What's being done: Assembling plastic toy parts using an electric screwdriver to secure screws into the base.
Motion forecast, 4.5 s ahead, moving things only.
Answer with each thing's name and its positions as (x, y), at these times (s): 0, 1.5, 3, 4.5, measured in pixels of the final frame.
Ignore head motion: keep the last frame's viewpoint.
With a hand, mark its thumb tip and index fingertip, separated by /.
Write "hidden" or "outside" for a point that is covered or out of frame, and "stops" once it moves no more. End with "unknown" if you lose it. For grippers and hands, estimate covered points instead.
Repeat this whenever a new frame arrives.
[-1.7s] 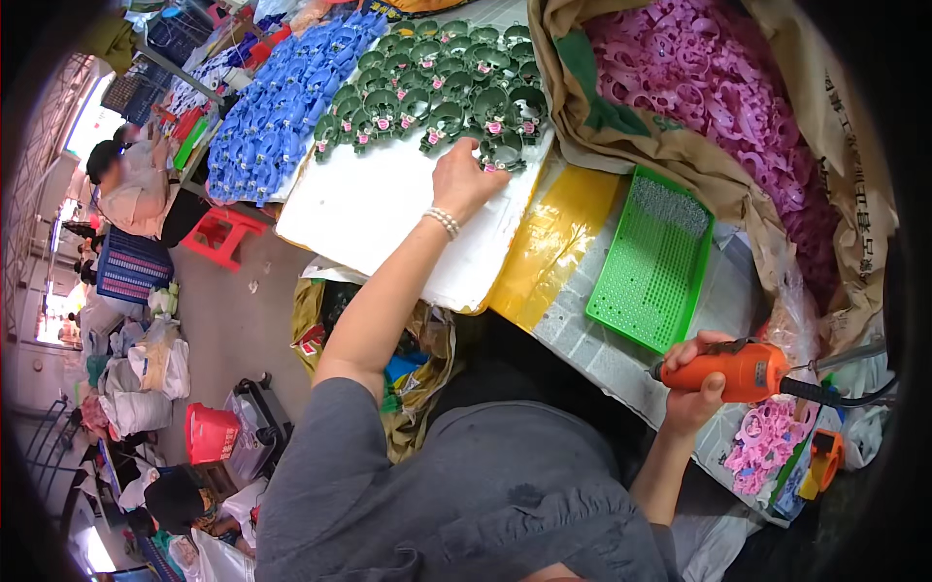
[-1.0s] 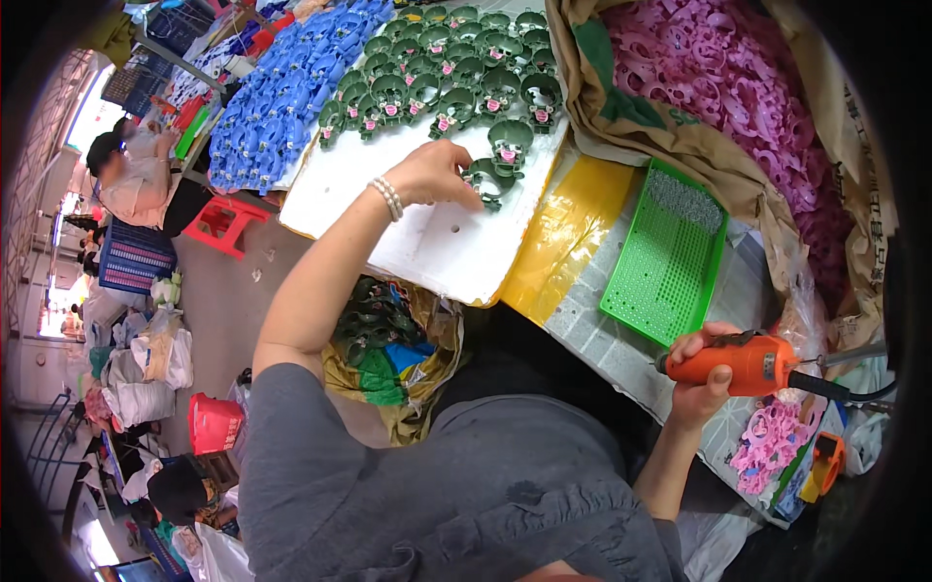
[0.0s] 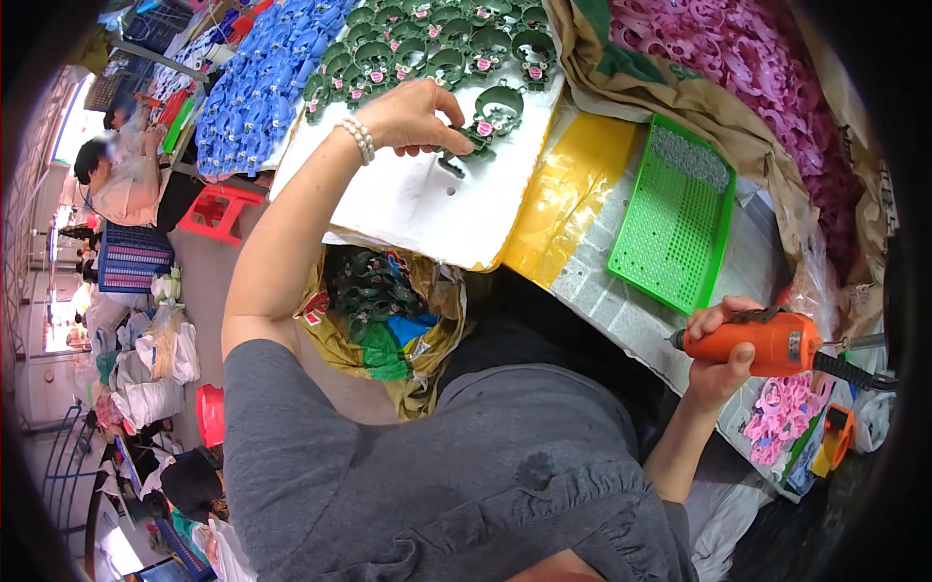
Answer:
orange electric screwdriver: (754, 343) (771, 348) (776, 303) (787, 366)
green plastic toy shell: (463, 148) (502, 221) (634, 312) (642, 320)
left hand: (465, 148)/(455, 129) (495, 224)/(527, 208) (642, 340)/(648, 297) (640, 354)/(651, 313)
right hand: (748, 355)/(734, 297) (778, 364)/(747, 296) (787, 318)/(742, 259) (810, 441)/(783, 312)

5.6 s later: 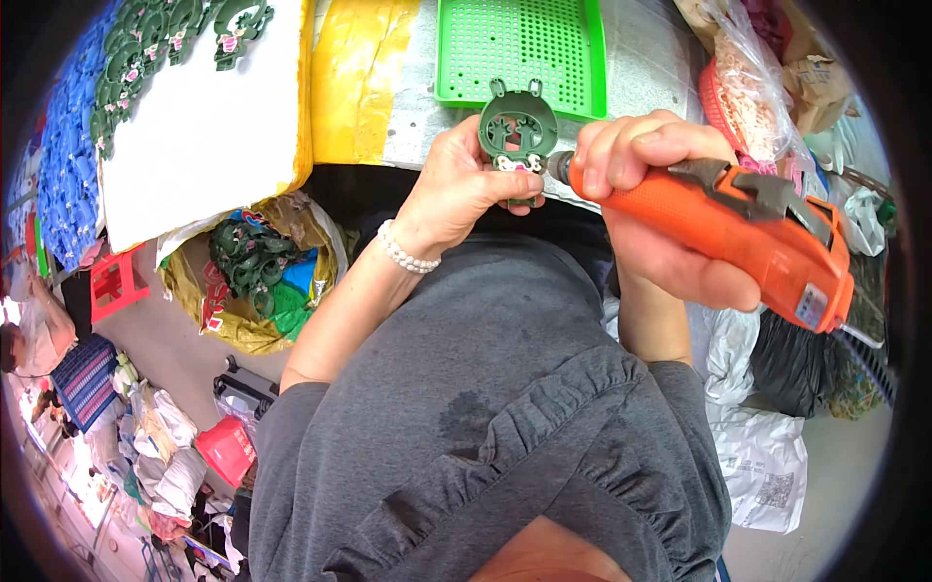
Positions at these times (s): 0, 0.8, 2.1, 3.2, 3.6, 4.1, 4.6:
orange electric screwdriver: (717, 226) (739, 106) (767, 174) (686, 217) (679, 250) (731, 215) (734, 176)
green plastic toy shell: (517, 135) (517, 146) (534, 142) (531, 136) (533, 133) (512, 154) (223, 261)
left hand: (541, 179)/(533, 144) (537, 192)/(531, 143) (545, 189)/(540, 144) (546, 184)/(534, 147) (551, 175)/(531, 142) (529, 200)/(519, 157) (252, 262)/(208, 254)
right hand: (749, 334)/(656, 143) (792, 167)/(676, 37) (830, 278)/(744, 82) (730, 331)/(636, 132) (694, 352)/(624, 166) (807, 318)/(738, 132) (793, 252)/(700, 102)

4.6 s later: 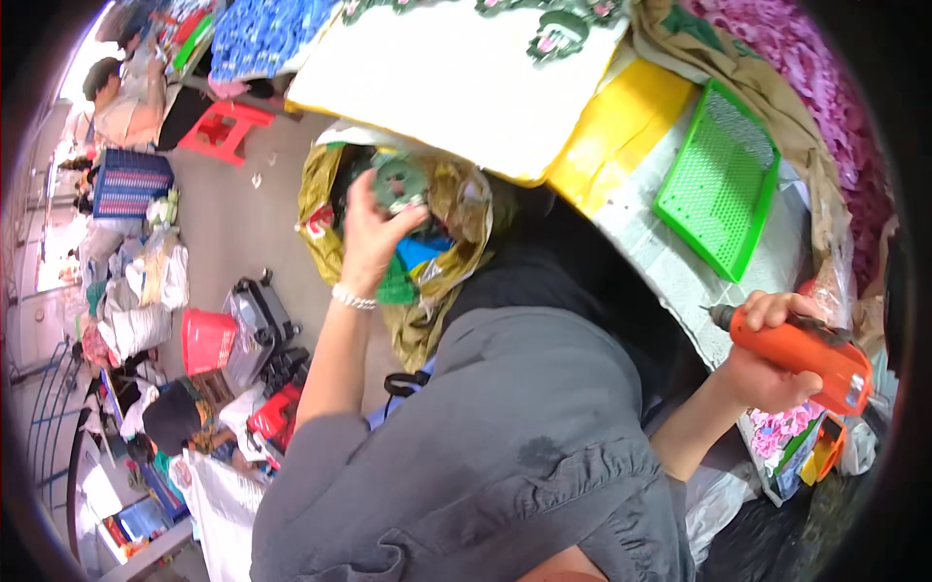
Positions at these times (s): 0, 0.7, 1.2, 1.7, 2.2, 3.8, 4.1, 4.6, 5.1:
orange electric screwdriver: (801, 354) (807, 336) (835, 282) (815, 284) (811, 287) (778, 365) (791, 363) (820, 297) (810, 281)
green plastic toy shell: (558, 35) (562, 37) (576, 31) (671, 270) (676, 274) (679, 271) (677, 272) stops
left hand: (427, 207)/(388, 169) (560, 40)/(531, 38) (559, 48)/(556, 31) (676, 304)/(680, 273) (679, 310)/(683, 272) (681, 305)/(682, 275) (675, 309)/(681, 278) stops
right hand: (815, 412)/(803, 303) (817, 358)/(795, 281) (853, 312)/(816, 229) (830, 335)/(792, 236) (826, 318)/(781, 234) (779, 438)/(773, 303) (796, 449)/(796, 308) (832, 347)/(807, 243) (825, 312)/(794, 229)

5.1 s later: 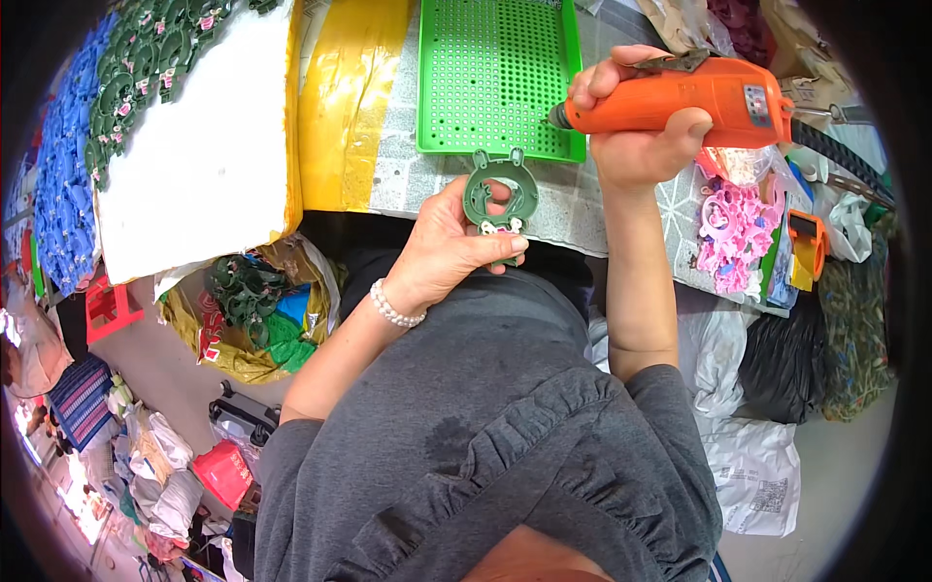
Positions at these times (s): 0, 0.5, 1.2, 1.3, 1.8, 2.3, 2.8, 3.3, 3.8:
orange electric screwdriver: (677, 105) (712, 134) (666, 279) (663, 275) (650, 291) (707, 295) (710, 284) (691, 202) (701, 170)
green plastic toy shell: (499, 201) (502, 197) (507, 193) (508, 192) (508, 191) (512, 210) (218, 291) hidden hidden
green plastic toy shell: hidden hidden hidden hidden hidden hidden hidden (158, 71) (177, 56)
left hand: (522, 238)/(512, 199) (519, 243)/(509, 198) (527, 236)/(511, 197) (527, 235)/(510, 197) (535, 225)/(517, 197) (522, 254)/(516, 210) (250, 303)/(219, 289) (161, 228)/(131, 227) (183, 56)/(182, 76)
right hand: (721, 136)/(618, 50) (774, 206)/(663, 63) (733, 366)/(619, 201) (729, 364)/(615, 197) (694, 368)/(592, 207) (765, 378)/(709, 218) (763, 358)/(680, 192) (700, 258)/(623, 119) (697, 201)/(638, 106)

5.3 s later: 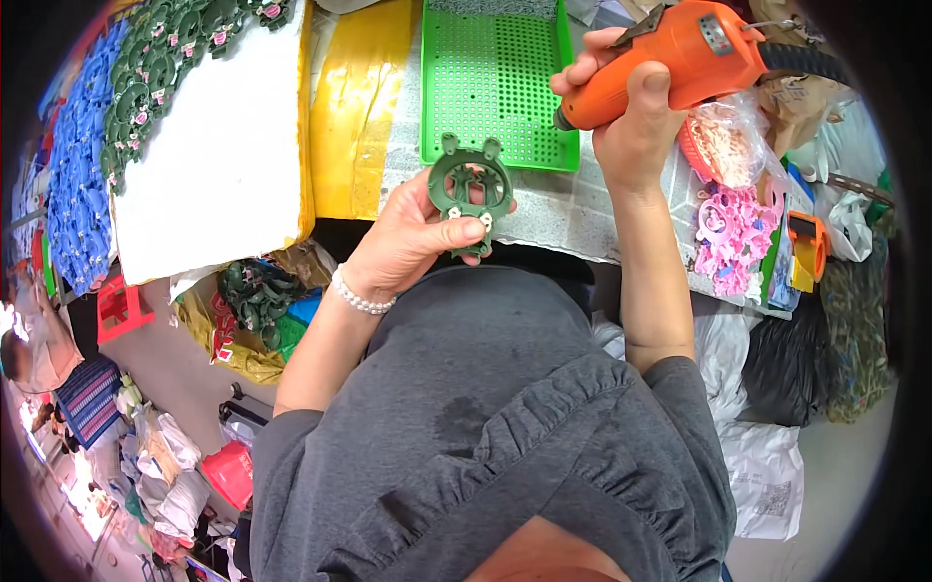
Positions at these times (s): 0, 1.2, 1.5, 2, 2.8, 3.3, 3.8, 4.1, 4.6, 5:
orange electric screwdriver: (663, 70) (737, 153) (698, 271) (671, 269) (696, 112) (658, 87) (655, 88) (707, 123) (677, 289) (649, 283)
green plastic toy shell: (470, 192) (499, 191) (490, 184) (489, 186) (489, 202) (501, 202) (502, 206) (496, 195) (507, 188) (507, 189)
left hand: (486, 221)/(490, 176) (511, 233)/(502, 198) (507, 224)/(498, 191) (510, 228)/(500, 197) (508, 243)/(501, 197) (517, 247)/(513, 196) (516, 250)/(513, 200) (510, 239)/(507, 196) (522, 230)/(516, 197) (522, 233)/(517, 200)
right hand: (661, 70)/(592, 38) (813, 243)/(685, 61) (776, 391)/(673, 175) (743, 363)/(608, 175) (750, 166)/(623, 54) (685, 102)/(591, 49) (685, 101)/(589, 49) (773, 180)/(648, 53) (751, 399)/(624, 200) (728, 380)/(579, 187)

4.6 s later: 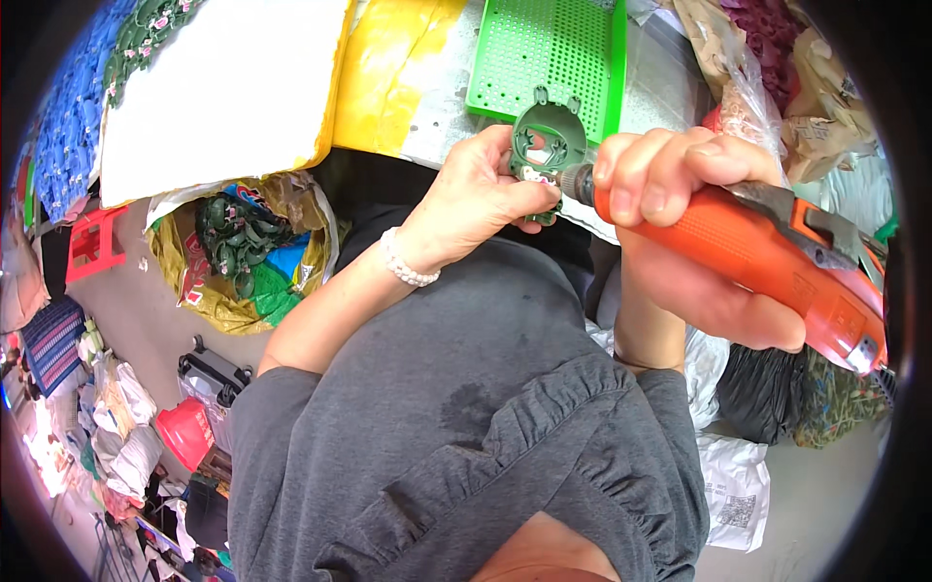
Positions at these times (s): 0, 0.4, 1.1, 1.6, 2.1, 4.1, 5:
orange electric screwdriver: (746, 250) (721, 242) (722, 256) (753, 215) (719, 190) (730, 90) (694, 56)
green plastic toy shell: (548, 147) (548, 147) (544, 141) (278, 183) hidden hidden hidden
green plastic toy shell: hidden hidden hidden hidden outside (514, 115) (538, 129)
left hand: (558, 191)/(551, 159) (559, 193)/(554, 161) (554, 186)/(548, 151) (305, 207)/(274, 173) (202, 217)/(168, 216) (473, 172)/(487, 125) (514, 192)/(516, 137)
right hand: (785, 368)/(727, 156) (768, 348)/(681, 138) (771, 364)/(704, 178) (807, 286)/(738, 132) (755, 241)/(664, 107) (736, 91)/(667, 38) (705, 55)/(633, 21)

